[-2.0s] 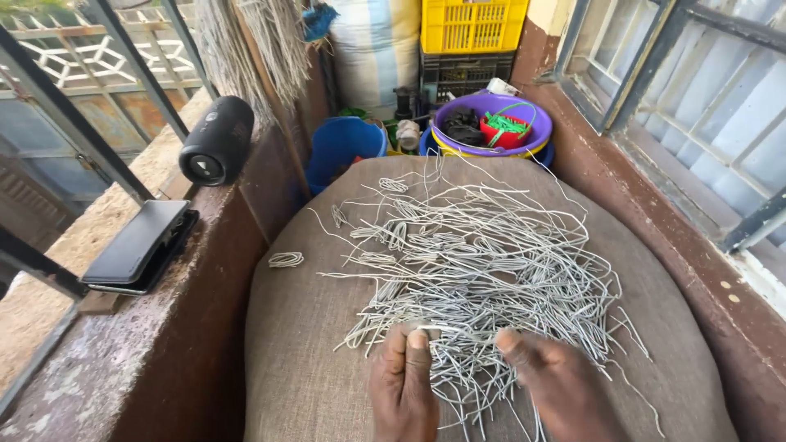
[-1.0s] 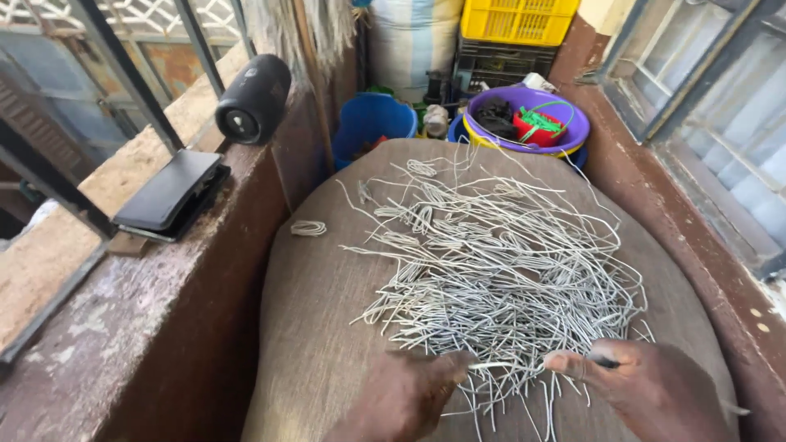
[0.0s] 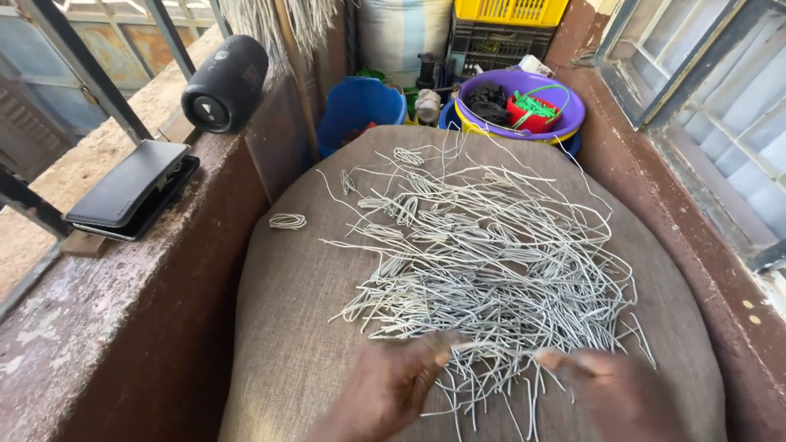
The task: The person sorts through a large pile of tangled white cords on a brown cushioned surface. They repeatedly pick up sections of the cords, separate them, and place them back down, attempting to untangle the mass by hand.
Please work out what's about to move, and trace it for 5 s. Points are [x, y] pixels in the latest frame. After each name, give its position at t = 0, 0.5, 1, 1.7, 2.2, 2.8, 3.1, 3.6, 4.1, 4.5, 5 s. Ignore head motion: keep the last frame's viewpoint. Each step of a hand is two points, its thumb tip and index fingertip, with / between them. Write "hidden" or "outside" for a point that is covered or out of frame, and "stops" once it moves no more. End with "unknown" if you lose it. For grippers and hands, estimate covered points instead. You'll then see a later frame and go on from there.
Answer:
short white cord piece: [494, 347] [491, 339] [477, 344] [495, 355] [489, 340] [494, 359] [497, 360] [474, 350] [465, 359] [475, 353] [456, 350]
left hand: [447, 349]/[466, 338] [460, 335]/[480, 315] [443, 327]/[462, 312] [438, 365]/[452, 351] [391, 339]/[389, 348] [454, 357]/[463, 351] [460, 364]/[459, 352] [449, 356]/[437, 381] [445, 350]/[471, 364] [444, 358]/[425, 380] [434, 334]/[417, 374]
right hand: [534, 352]/[547, 394] [518, 364]/[520, 408] [497, 373]/[533, 415] [546, 370]/[556, 397] [579, 353]/[570, 346] [525, 379]/[521, 377] [535, 375]/[527, 376] [504, 371]/[492, 359] [477, 367]/[460, 409] [507, 372]/[524, 404] [471, 367]/[494, 410]

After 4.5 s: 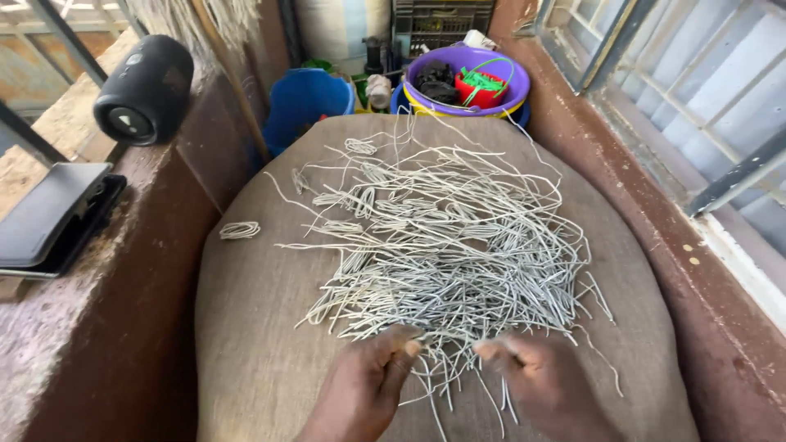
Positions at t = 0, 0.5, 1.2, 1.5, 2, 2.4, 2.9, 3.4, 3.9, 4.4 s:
short white cord piece: [448, 336] [429, 336] [434, 336] [427, 343] [450, 334] [458, 387] [453, 356] [473, 328] [464, 361] [460, 351]
left hand: [417, 346]/[401, 371] [404, 325]/[393, 367] [408, 337]/[393, 382] [396, 334]/[408, 372] [419, 338]/[399, 365] [431, 396]/[395, 427] [418, 368]/[422, 409] [415, 338]/[403, 291] [448, 366]/[437, 359] [444, 360]/[430, 362]
right hand: [482, 349]/[502, 377] [445, 350]/[472, 388] [459, 354]/[487, 378] [448, 359]/[467, 392] [480, 345]/[511, 369] [491, 395]/[496, 395] [489, 369]/[501, 380] [487, 358]/[480, 356] [491, 364]/[492, 371] [486, 354]/[516, 364]

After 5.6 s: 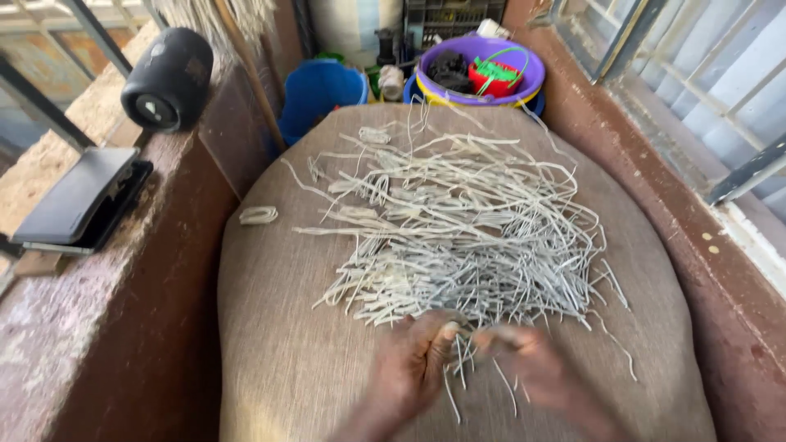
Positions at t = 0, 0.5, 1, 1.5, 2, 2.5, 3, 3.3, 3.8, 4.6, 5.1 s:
short white cord piece: [467, 331] [460, 348] [491, 331] [474, 350] [475, 333] [468, 369] [464, 347] [468, 319] hidden hidden hidden
left hand: [452, 330]/[466, 320] [433, 338]/[428, 351] [448, 312]/[442, 265] [467, 353]/[458, 356] [469, 339]/[471, 349] [453, 398]/[465, 380] [465, 371]/[460, 379] [451, 322]/[455, 326] [439, 239]/[437, 224] [435, 216]/[429, 223] [440, 211]/[438, 221]
right hand: [481, 346]/[470, 358] [480, 359]/[501, 376] [505, 345]/[484, 327] [488, 357]/[476, 351] [481, 341]/[468, 344] [469, 372]/[506, 387] [476, 349]/[481, 377] [486, 326]/[476, 320] [539, 333]/[529, 319] [541, 342]/[532, 325] [536, 341]/[528, 323]

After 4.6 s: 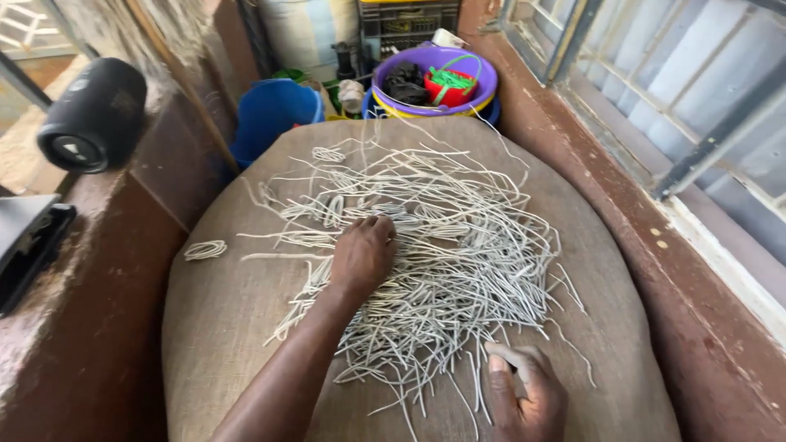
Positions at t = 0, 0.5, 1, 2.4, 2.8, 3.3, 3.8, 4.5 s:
long white cord: hidden hidden hidden [595, 263] [577, 175] [583, 165] [627, 204] [664, 231]
pile of tangled white cords: [424, 255] [428, 256] [430, 259] [407, 257] [405, 263] [399, 259] [407, 267] [407, 267]
left hand: [392, 236]/[386, 243] [395, 231]/[396, 240] [406, 255]/[398, 261] [411, 271]/[411, 284] [393, 260]/[392, 277] [399, 246]/[411, 250] [411, 258]/[406, 227] [408, 253]/[398, 239]
right hand: [498, 363]/[490, 345] [494, 361]/[486, 342] [565, 322]/[561, 303] [610, 205]/[607, 196] [601, 155]/[587, 147] [616, 109]/[612, 123] [638, 114]/[647, 155] [691, 166]/[691, 174]

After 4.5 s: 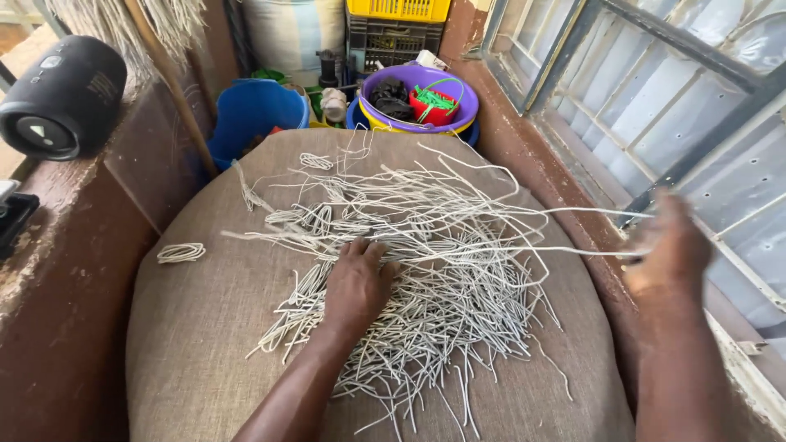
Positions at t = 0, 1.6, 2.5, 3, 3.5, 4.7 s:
long white cord: [632, 252] outside [549, 369] [499, 398] [449, 417] [507, 396]
left hand: [398, 261]/[386, 247] [448, 402]/[445, 396] [349, 350]/[352, 341] [338, 348]/[353, 342] [330, 361]/[356, 352] [356, 330]/[360, 354]
right hand: [658, 195]/[656, 202] [764, 379]/[758, 401] [579, 291]/[564, 279] [527, 341]/[511, 330] [500, 332]/[477, 349] [533, 348]/[525, 321]

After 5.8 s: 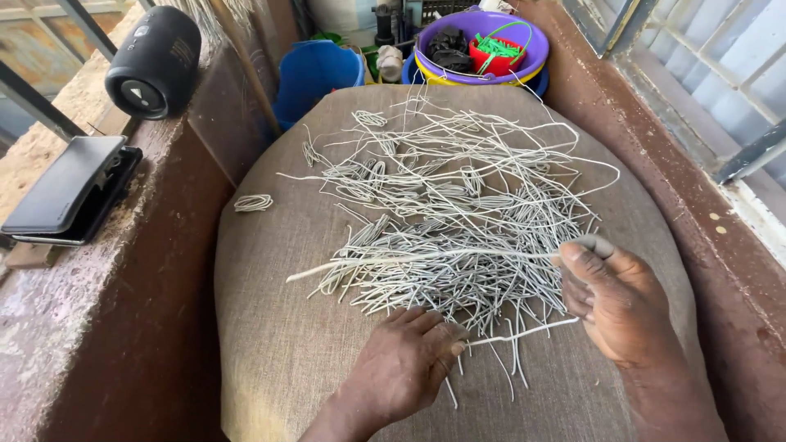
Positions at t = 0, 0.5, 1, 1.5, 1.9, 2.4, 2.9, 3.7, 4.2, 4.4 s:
long white cord: [555, 258] [555, 276] [548, 254] [541, 276] [531, 276] [603, 242] [557, 266] [580, 224] [514, 235] [549, 212]
left hand: [463, 349]/[461, 337] [443, 326]/[436, 331] [419, 292]/[425, 304] [460, 357]/[468, 342] [415, 275]/[439, 274] [443, 315]/[463, 311] [457, 306]/[466, 288] [435, 266]/[444, 232] [464, 321]/[468, 315] [454, 307]/[461, 309]
right hand: [570, 262]/[560, 260] [573, 277]/[533, 263] [566, 264]/[537, 275] [557, 287]/[534, 294] [546, 293]/[521, 300] [609, 260]/[581, 282] [601, 256]/[573, 275] [596, 239]/[566, 251] [528, 239]/[529, 266] [567, 220]/[563, 265]

